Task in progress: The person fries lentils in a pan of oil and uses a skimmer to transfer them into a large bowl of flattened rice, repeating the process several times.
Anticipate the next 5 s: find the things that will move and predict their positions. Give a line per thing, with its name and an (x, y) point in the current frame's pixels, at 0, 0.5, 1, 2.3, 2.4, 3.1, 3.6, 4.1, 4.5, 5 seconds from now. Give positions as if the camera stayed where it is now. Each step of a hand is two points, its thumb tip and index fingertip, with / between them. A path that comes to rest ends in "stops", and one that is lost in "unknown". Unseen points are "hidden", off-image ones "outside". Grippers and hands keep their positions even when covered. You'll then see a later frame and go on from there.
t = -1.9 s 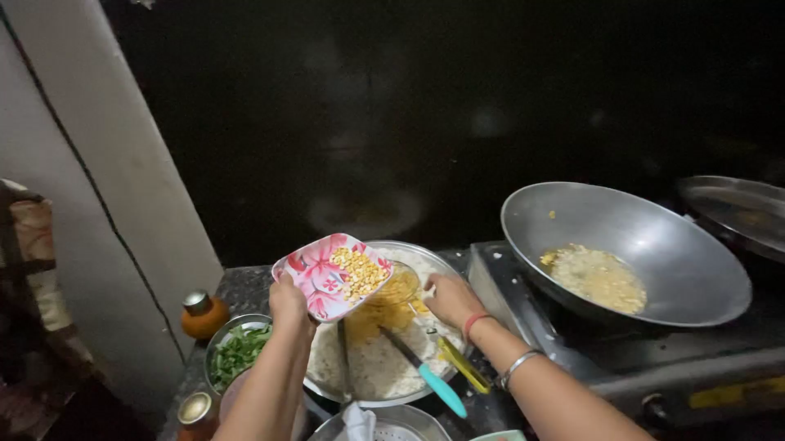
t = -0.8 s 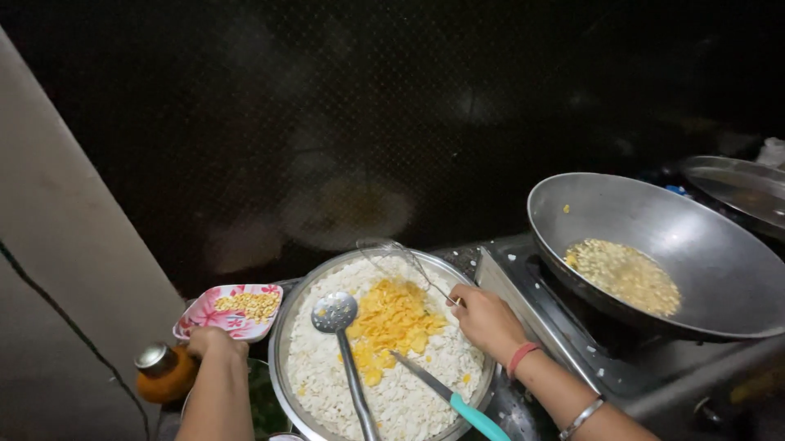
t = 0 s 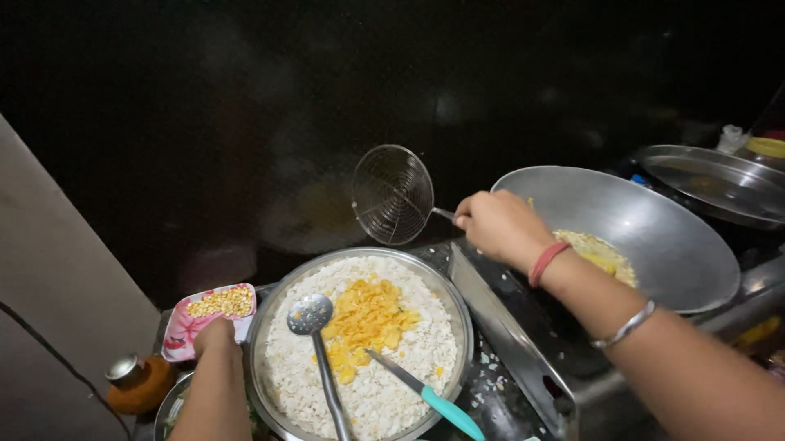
wire skimmer with yellow handle: (429, 208) (524, 159) (644, 165) (638, 245) (630, 253) (638, 227) (633, 239) (628, 232) (649, 201) (604, 251)
perforated steel spoon: (323, 361) (323, 361) hidden (690, 231) (681, 231) (684, 224) (693, 223) (729, 198) (667, 232) (726, 197)
left hand: (220, 324)/(210, 337) (299, 344)/(289, 353) unknown
right hand: (461, 222)/(460, 220) (568, 164)/(563, 163) (693, 160)/(681, 154) (670, 233)/(670, 239) (660, 241)/(659, 250) (676, 218)/(674, 224) (673, 230)/(667, 229) (672, 222)/(667, 229) (689, 198)/(684, 195) (644, 243)/(640, 250)

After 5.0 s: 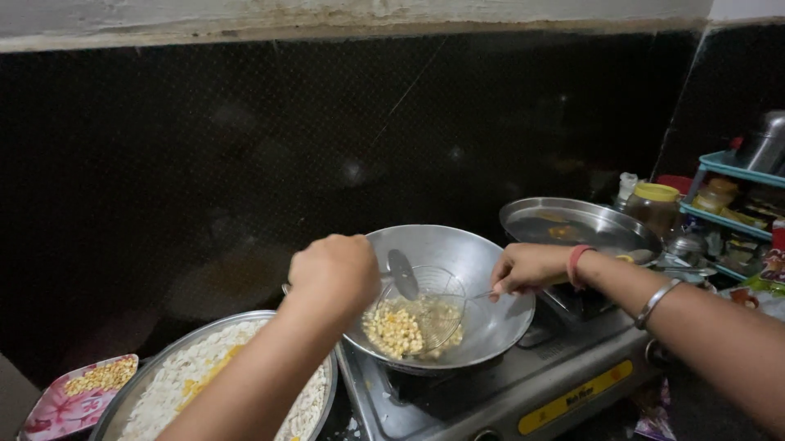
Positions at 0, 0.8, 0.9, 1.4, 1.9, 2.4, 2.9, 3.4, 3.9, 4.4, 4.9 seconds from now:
wire skimmer with yellow handle: (464, 300) (480, 296) (471, 302) (510, 255) (468, 290) (486, 229) (460, 291) (482, 228) (461, 289) (488, 227) (462, 286)
perforated steel spoon: (385, 274) (393, 295) (395, 295) (363, 321) (411, 286) (377, 319) (412, 293) (380, 322) (405, 305) (381, 325) (412, 307)
left hand: (356, 277)/(354, 275) (363, 292)/(362, 286) (363, 291)/(363, 286) (337, 303)/(336, 294) (379, 285)/(375, 283) (360, 310)/(341, 300) (380, 301)/(376, 305) (367, 321)/(344, 321) (376, 322)/(373, 323) (365, 324)/(347, 326) (384, 321)/(383, 322)
right hand: (496, 293)/(498, 298) (512, 291)/(512, 291) (504, 297)/(504, 301) (541, 249)/(539, 244) (501, 277)/(500, 281) (515, 220)/(509, 220) (489, 278)/(489, 283) (508, 220)/(505, 219) (491, 275)/(490, 281) (512, 216)/(508, 214) (490, 272)/(490, 276)

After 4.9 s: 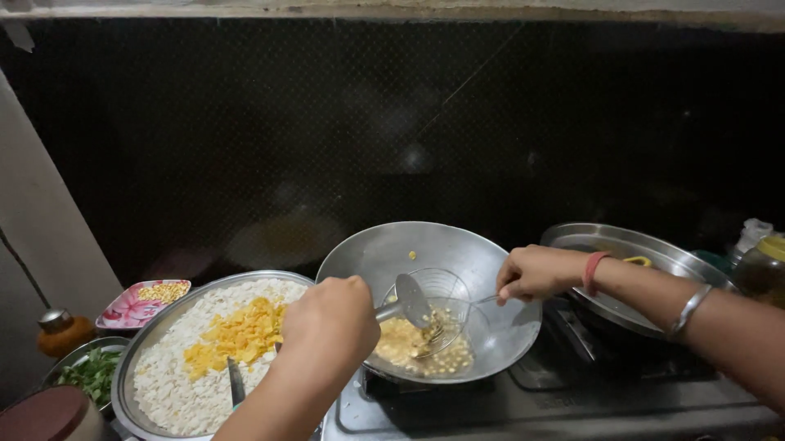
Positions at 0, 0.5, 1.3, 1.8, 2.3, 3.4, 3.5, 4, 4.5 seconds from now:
wire skimmer with yellow handle: (469, 305) (510, 246) (475, 278) (496, 277) (463, 303) (488, 257) (488, 255) (494, 266) (497, 266)
perforated steel spoon: (385, 311) (343, 313) (353, 301) (364, 331) (372, 303) (333, 278) (329, 281) (314, 285) (300, 288)
left hand: (349, 318)/(352, 318) (320, 312)/(313, 309) (319, 314)/(312, 308) (337, 335)/(331, 330) (339, 321)/(335, 320) (303, 299)/(297, 311) (301, 301)/(295, 314) (276, 309)/(285, 311) (268, 307)/(272, 309)
right hand: (503, 298)/(504, 302) (540, 244)/(540, 241) (515, 271)/(515, 275) (526, 266)/(525, 264) (500, 291)/(499, 302) (523, 254)/(525, 259) (527, 256)/(524, 261) (533, 265)/(532, 271) (534, 267)/(537, 274)

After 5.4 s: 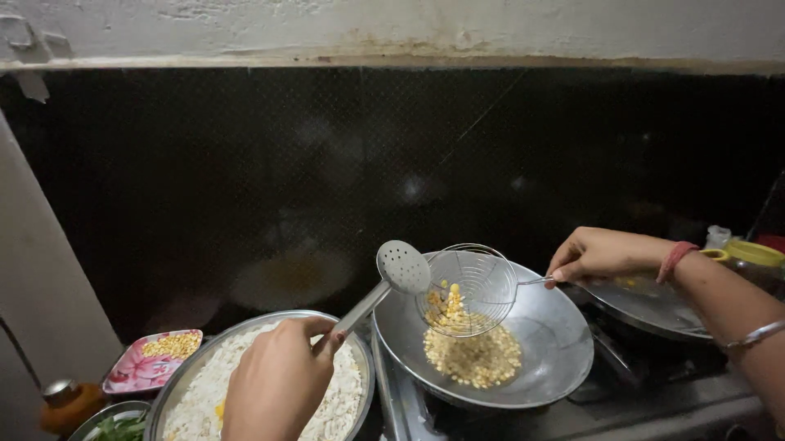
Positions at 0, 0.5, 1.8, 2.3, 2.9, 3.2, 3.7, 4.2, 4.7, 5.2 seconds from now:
wire skimmer with yellow handle: (513, 284) (476, 224) (307, 370) stops
perforated steel spoon: (361, 310) (303, 308) (215, 412) (279, 325) (471, 232) (519, 247) (542, 266) (536, 271) (544, 274) (545, 279)
left hand: (337, 338)/(334, 337) (278, 340)/(270, 337) outside (303, 384)/(295, 360) (478, 355)/(483, 354) (538, 394)/(531, 408) outside outside outside outside
right hand: (556, 280)/(551, 285) (508, 225)/(509, 228) (318, 377)/(318, 361) (274, 342)/(274, 310) (491, 253)/(470, 231) (540, 260)/(521, 247) (562, 272)/(564, 265) (559, 278)/(566, 268) (569, 279)/(574, 268) (568, 284)/(569, 270)

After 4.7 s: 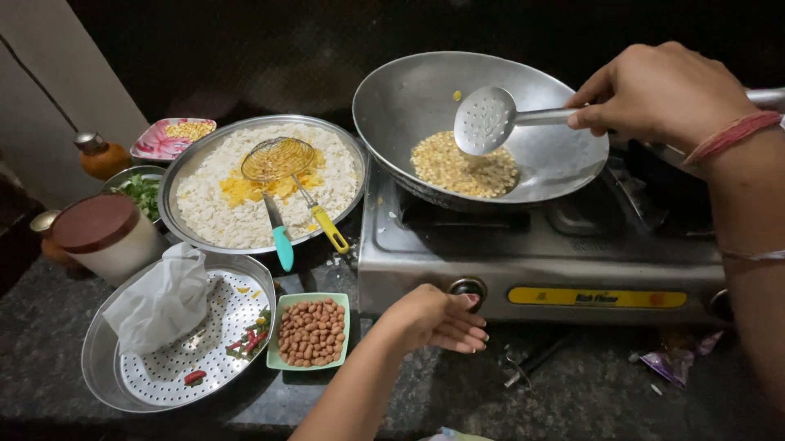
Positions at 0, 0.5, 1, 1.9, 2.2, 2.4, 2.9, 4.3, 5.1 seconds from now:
wire skimmer with yellow handle: (298, 183) (298, 183) (298, 183) (298, 183) (298, 183) (298, 183) (298, 183) (266, 142) (309, 111)
perforated steel spoon: (554, 116) (556, 125) (610, 108) (483, 178) (470, 176) (472, 171) (557, 139) (484, 152) (570, 139)
left hand: (473, 294)/(477, 325) (477, 297)/(475, 329) (432, 139)/(441, 174) (359, 43)/(354, 56) (312, 85)/(314, 97) (295, 130)/(293, 139) (301, 231)/(282, 238) (277, 183)/(277, 199) (265, 136)/(267, 171)
right hand: (581, 123)/(594, 113) (579, 132)/(589, 118) (628, 102)/(624, 92) (509, 169)/(507, 173) (494, 170)/(492, 176) (496, 165)/(494, 173) (574, 129)/(575, 139) (511, 146)/(507, 152) (606, 132)/(600, 145)

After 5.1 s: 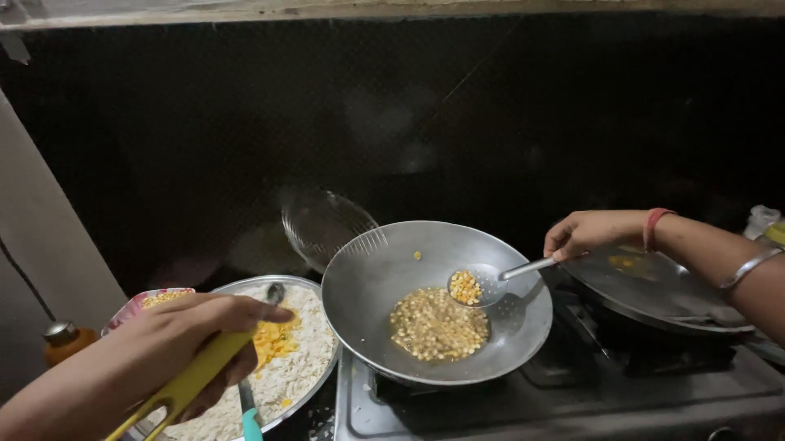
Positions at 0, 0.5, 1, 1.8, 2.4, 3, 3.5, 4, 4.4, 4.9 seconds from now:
wire skimmer with yellow handle: (288, 279) (342, 308) (389, 303) (397, 246) (432, 283) (394, 295) (399, 268) (445, 284) (441, 276) (370, 255)
perforated steel spoon: (530, 267) (533, 276) (533, 271) (539, 269) (535, 272) (544, 259) (540, 265) (537, 275) (532, 264) (505, 235)
left hand: (246, 314)/(248, 344) (291, 298)/(297, 331) (322, 298)/(329, 336) (313, 238)/(302, 272) (379, 279)/(392, 311) (301, 279)/(314, 320) (282, 258)/(281, 296) (361, 277)/(368, 315) (367, 288)/(393, 317) (321, 280)/(356, 307)
right hand: (559, 261)/(558, 271) (560, 265)/(561, 276) (558, 261)/(558, 272) (563, 261)/(564, 271) (562, 264)/(563, 274) (572, 254)/(571, 264) (567, 259)/(567, 268) (565, 267)/(567, 276) (563, 260)/(560, 270) (535, 231)/(530, 243)

